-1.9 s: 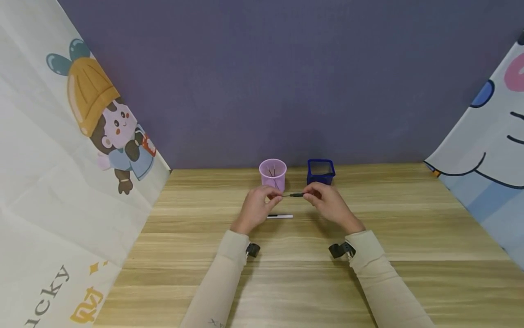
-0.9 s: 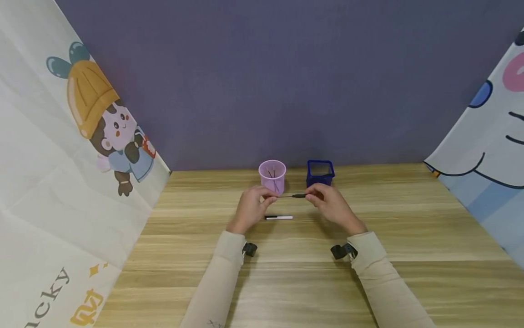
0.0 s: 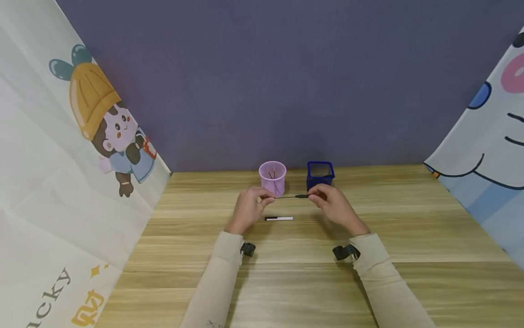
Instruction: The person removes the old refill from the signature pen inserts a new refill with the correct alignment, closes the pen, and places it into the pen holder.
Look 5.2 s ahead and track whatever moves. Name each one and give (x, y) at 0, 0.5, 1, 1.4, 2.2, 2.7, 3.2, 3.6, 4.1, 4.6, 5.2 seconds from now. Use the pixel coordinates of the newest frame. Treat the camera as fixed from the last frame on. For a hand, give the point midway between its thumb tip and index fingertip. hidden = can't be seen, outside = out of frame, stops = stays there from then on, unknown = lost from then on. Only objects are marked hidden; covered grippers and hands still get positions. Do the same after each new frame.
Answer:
thin dark pen refill: (285, 197) (283, 195) (281, 196) (281, 196) (279, 203) (278, 208) stops
left hand: (277, 199) (274, 198) (273, 198) (273, 198) (272, 204) (271, 210) (272, 195) (274, 172) (280, 169) stops

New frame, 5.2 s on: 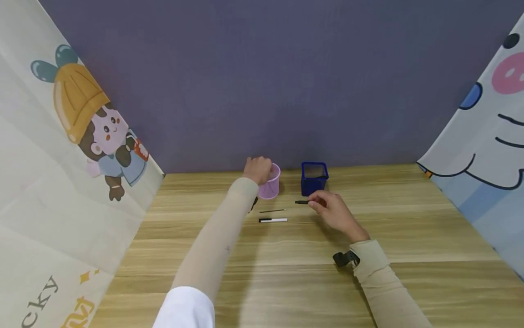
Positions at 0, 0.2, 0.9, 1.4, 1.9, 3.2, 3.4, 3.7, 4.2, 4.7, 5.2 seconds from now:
thin dark pen refill: hidden hidden (259, 166) (264, 167) (268, 184) (275, 198) (275, 199) (275, 200) (277, 202) stops
left hand: (273, 174) (272, 170) (255, 152) (256, 166) (262, 188) (267, 201) (268, 202) (268, 202) (269, 204) stops

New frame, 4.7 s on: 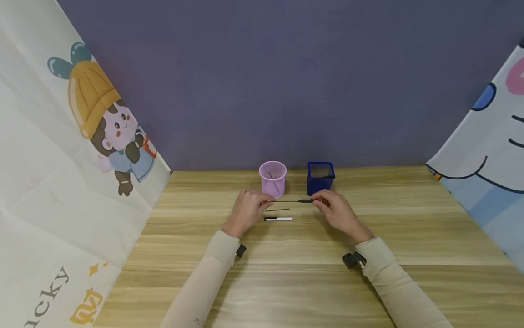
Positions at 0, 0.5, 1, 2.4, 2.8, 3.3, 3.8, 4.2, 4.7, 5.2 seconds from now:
thin dark pen refill: (284, 201) (285, 201) (286, 202) (286, 207) (286, 207) (288, 208) (298, 199) stops
left hand: (276, 204) (277, 203) (279, 203) (282, 208) (282, 209) (283, 210) (278, 212) (274, 220) stops

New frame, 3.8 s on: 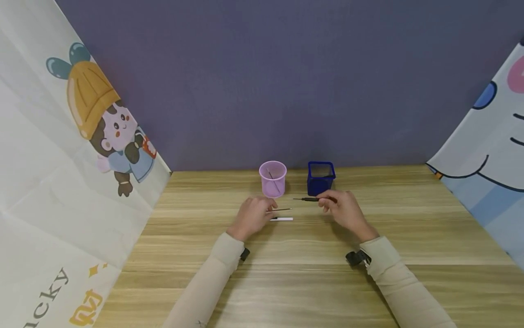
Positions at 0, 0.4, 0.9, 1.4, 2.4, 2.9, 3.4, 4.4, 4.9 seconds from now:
thin dark pen refill: (298, 199) (298, 197) (297, 198) (297, 199) (297, 188) (302, 191) (300, 194) (296, 198) (296, 198)
white pen barrel with black end: (279, 219) (279, 219) (279, 218) (278, 217) (274, 201) (274, 199) (273, 198) (276, 198) (278, 199)
left hand: (279, 212) (275, 221) (274, 221) (272, 219) (267, 200) (266, 199) (266, 198) (268, 199) (270, 200)
right hand: (322, 201) (321, 200) (321, 200) (321, 201) (322, 190) (327, 191) (325, 195) (319, 197) (318, 197)

